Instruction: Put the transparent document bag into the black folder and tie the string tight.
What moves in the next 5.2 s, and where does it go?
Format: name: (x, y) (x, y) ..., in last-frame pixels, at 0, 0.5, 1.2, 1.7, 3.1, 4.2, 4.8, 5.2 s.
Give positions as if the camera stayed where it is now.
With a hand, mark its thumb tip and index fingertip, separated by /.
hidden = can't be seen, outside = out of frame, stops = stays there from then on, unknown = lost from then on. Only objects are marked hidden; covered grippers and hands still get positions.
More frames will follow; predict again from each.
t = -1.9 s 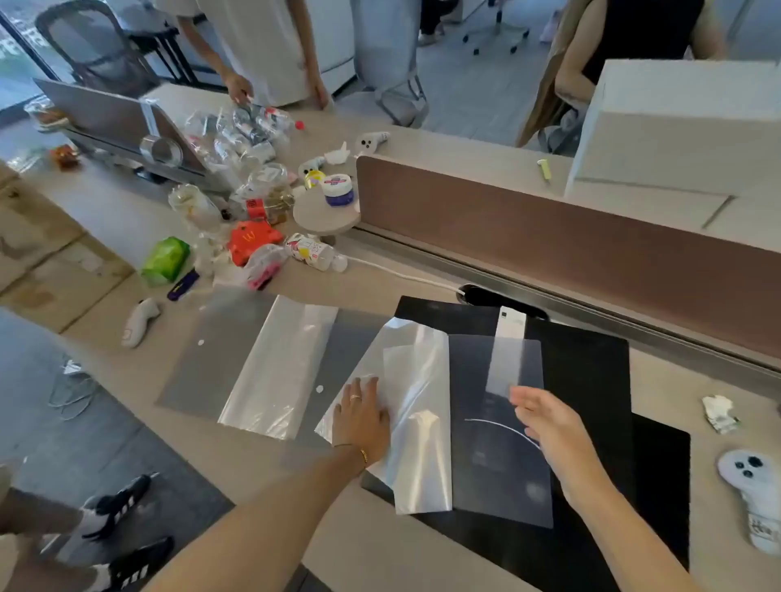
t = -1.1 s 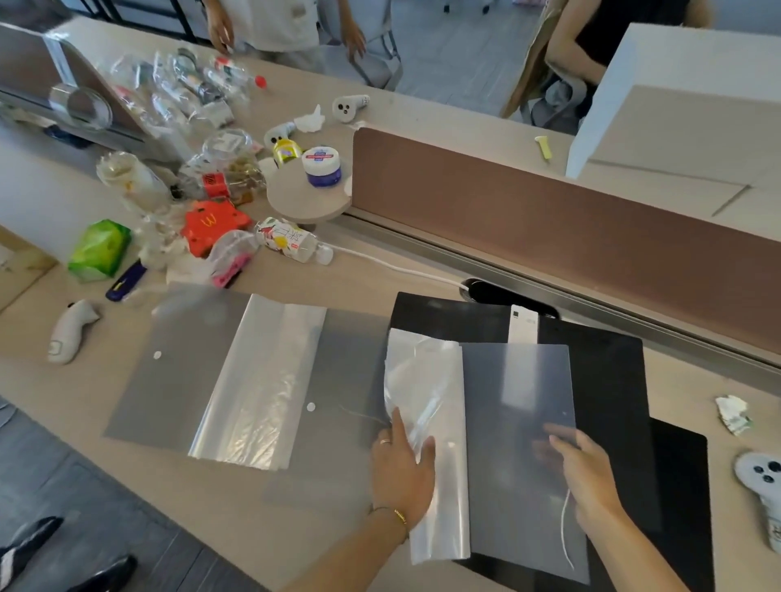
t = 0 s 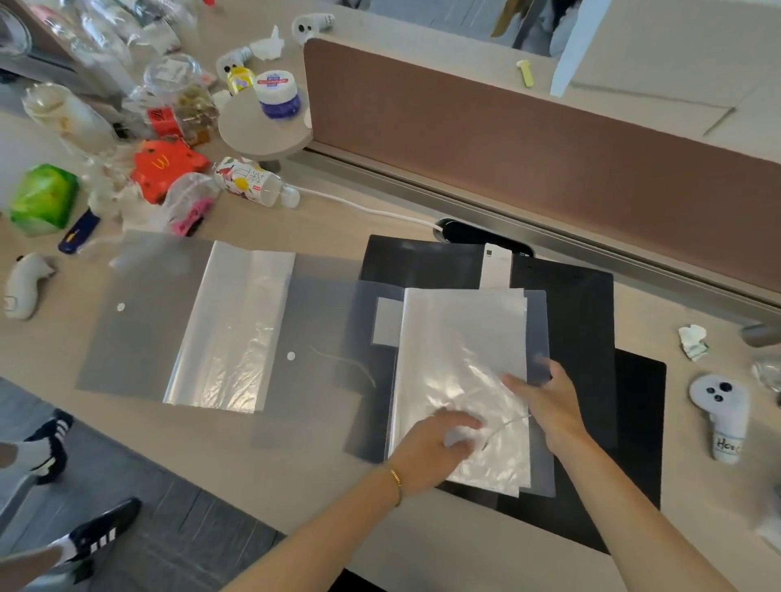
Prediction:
translucent document folder with string: (433, 385) (428, 384) (442, 386) (453, 385) (404, 369) stops
left hand: (470, 440)/(482, 424) (285, 390)/(263, 370) (376, 349)/(383, 314) (518, 405)/(487, 366) (440, 384)/(433, 376) (394, 392)/(370, 362) (396, 403)/(350, 347) (382, 398)/(352, 340)
right hand: (499, 374)/(532, 354) (509, 375)/(525, 373) (533, 412)/(522, 383) (538, 419)/(528, 415) (445, 416)/(439, 401) (504, 365)/(495, 381) (508, 369)/(502, 360) (465, 350)/(452, 350)

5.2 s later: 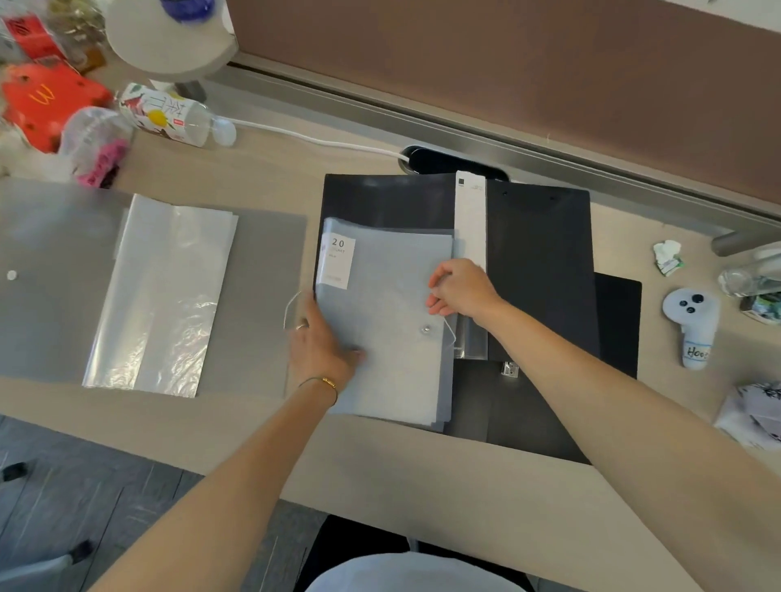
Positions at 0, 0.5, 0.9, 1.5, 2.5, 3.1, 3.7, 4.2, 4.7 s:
translucent document folder with string: (383, 323) (377, 301) (394, 303) (411, 296) (406, 304) (396, 305) (400, 312) (415, 327) (522, 345)
left hand: (363, 351)/(321, 294) (358, 333)/(341, 306) (353, 337)/(341, 313) (364, 334)/(353, 303) (357, 336)/(346, 307) (355, 339)/(346, 312) (359, 342)/(350, 316) (360, 342)/(348, 326) (397, 331)/(383, 307)
right hand: (445, 291)/(432, 292) (427, 321)/(411, 310) (477, 323)/(472, 315) (437, 312)/(427, 300) (465, 293)/(453, 299) (449, 303)/(437, 313) (457, 343)/(443, 323) (478, 365)/(438, 334) (528, 316)/(536, 298)

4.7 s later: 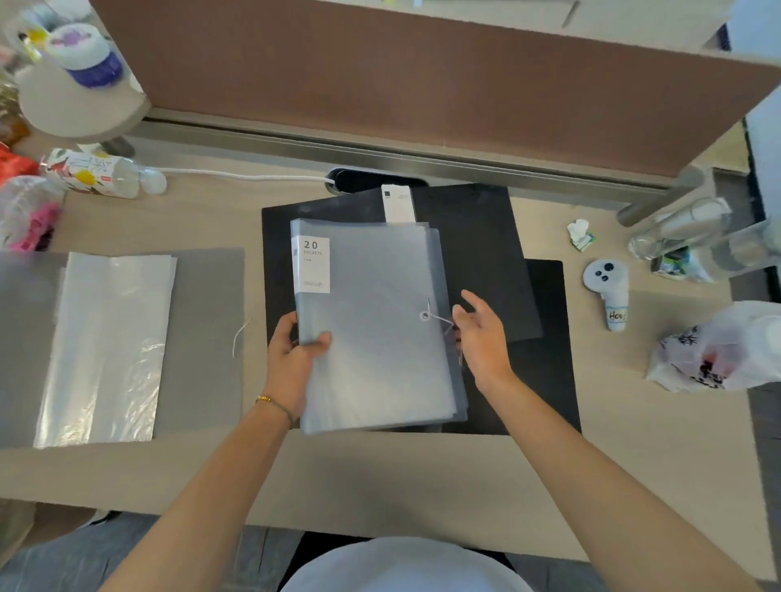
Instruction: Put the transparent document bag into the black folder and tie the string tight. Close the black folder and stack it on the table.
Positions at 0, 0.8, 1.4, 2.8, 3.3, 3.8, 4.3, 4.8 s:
translucent document folder with string: (376, 326) (696, 456) (713, 466) (621, 370) stops
black folder with white spine label: (451, 250) (451, 250) (451, 250) (407, 267) (376, 266) (339, 269) (267, 296) (385, 324)
left hand: (332, 341)/(317, 321) (529, 408)/(521, 394) (524, 398)/(535, 405) (405, 344)/(406, 299) (348, 337)/(347, 282) (265, 294)/(252, 274) (194, 269)/(214, 264) (313, 313)/(316, 314)
right hand: (453, 307)/(461, 290) (633, 423)/(653, 415) (619, 425)/(652, 399) (445, 304)/(449, 278) (454, 280)/(462, 273) (410, 276)/(414, 248) (343, 282)/(340, 264) (453, 301)/(459, 279)

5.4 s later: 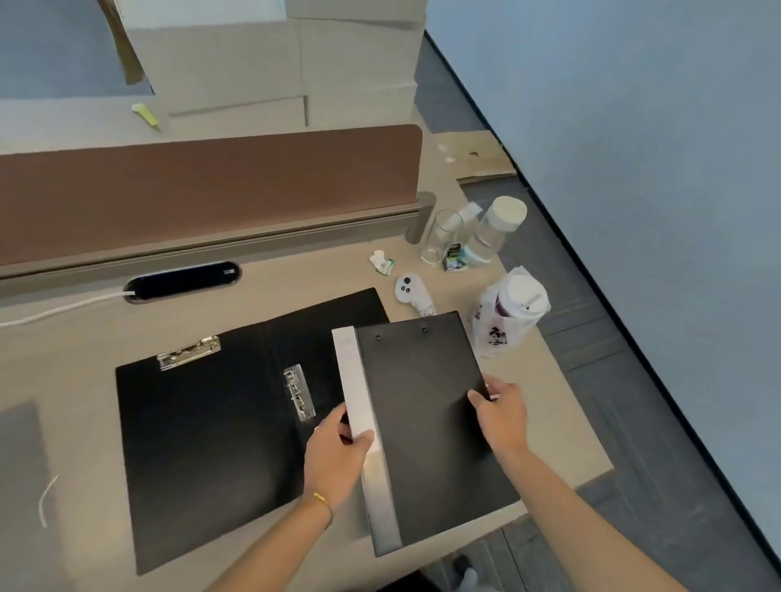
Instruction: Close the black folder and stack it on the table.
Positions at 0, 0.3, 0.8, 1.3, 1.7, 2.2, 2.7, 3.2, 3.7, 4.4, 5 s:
black folder with white spine label: (421, 427) (457, 428) (452, 425) (394, 418) stops
black folder with metal clips: (269, 409) (269, 409) (269, 409) (242, 412) (190, 423) (26, 464) (77, 444) (175, 415) (189, 420) (432, 437) (464, 440)
left hand: (370, 432)/(367, 405) (399, 441)/(402, 417) (368, 427)/(347, 400) (164, 475)/(138, 451) (125, 465)/(106, 446) outside (125, 440)/(136, 421) (151, 429)/(140, 413) (152, 422)/(133, 405) (362, 422)/(353, 417) (391, 430)/(386, 421)
right hand: (471, 397)/(464, 386) (500, 405)/(492, 397) (451, 390)/(444, 362) (298, 401)/(290, 380) (291, 404)/(284, 383) (185, 445)/(167, 425) (208, 349)/(187, 349) (278, 386)/(280, 370) (287, 382)/(291, 360) (482, 397)/(467, 370) (495, 410)/(495, 383)

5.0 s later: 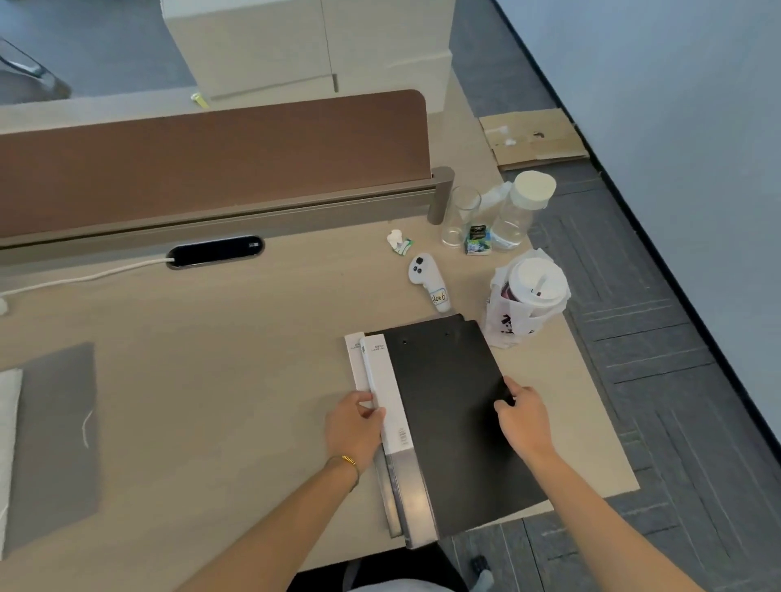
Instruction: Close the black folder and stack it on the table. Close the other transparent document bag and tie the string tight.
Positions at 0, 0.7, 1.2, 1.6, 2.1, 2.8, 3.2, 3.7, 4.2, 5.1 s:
black folder with metal clips: (449, 427) (374, 382) stops
translucent document folder with string: (31, 452) (31, 452) (10, 470) (77, 446) (175, 415) (193, 411) (197, 401) (217, 391) (226, 386) (229, 396)
left hand: (381, 409)/(377, 398) (206, 393)/(205, 357) outside (80, 476)/(84, 443) (183, 437)/(199, 402) outside outside/(13, 453) (47, 404)/(70, 387) (217, 387)/(202, 373) (183, 418)/(123, 392)
right hand: (499, 405)/(506, 376) (300, 355)/(276, 321) (68, 438)/(35, 421) (134, 448)/(108, 428) (225, 406)/(208, 374) (238, 407)/(229, 382) (238, 410)/(230, 383) (251, 398)/(238, 376) (272, 374)/(275, 393) (292, 378)/(275, 367)

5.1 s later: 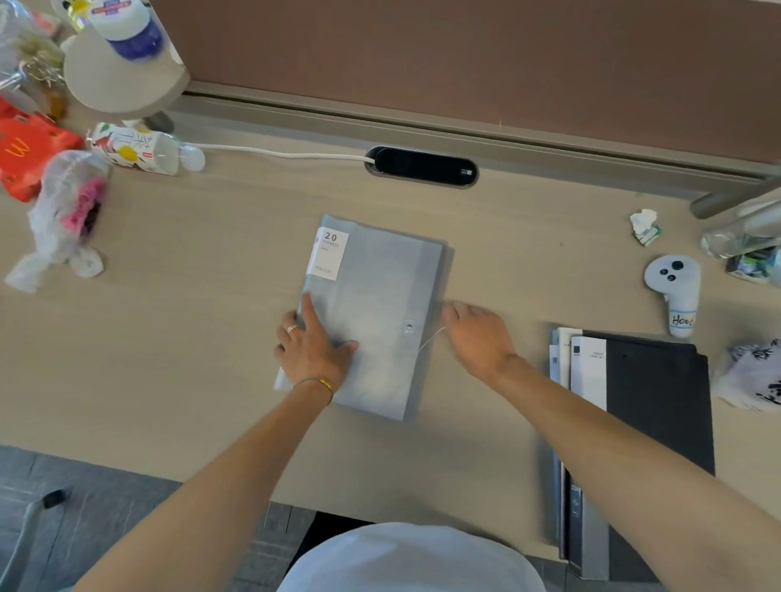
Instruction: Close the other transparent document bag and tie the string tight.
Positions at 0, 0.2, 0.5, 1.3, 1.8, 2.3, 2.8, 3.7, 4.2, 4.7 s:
translucent document folder with string: (366, 317) (366, 315) (355, 320) (383, 328) (364, 325) (390, 344) (369, 323) (388, 343) (421, 320) (589, 380)
left hand: (356, 345)/(306, 298) (342, 338)/(303, 305) (330, 348)/(310, 319) (361, 361)/(346, 322) (348, 354)/(332, 328) (363, 374)/(352, 344) (354, 353)/(340, 328) (368, 372)/(359, 341) (393, 352)/(383, 320) (520, 344)/(499, 373)
right hand: (475, 346)/(459, 326) (467, 337)/(460, 318) (469, 322)/(467, 326) (428, 291)/(417, 288) (437, 345)/(438, 362) (448, 305)/(448, 299) (448, 325)/(449, 319) (442, 345)/(442, 352) (495, 307)/(491, 303) (672, 368)/(671, 381)

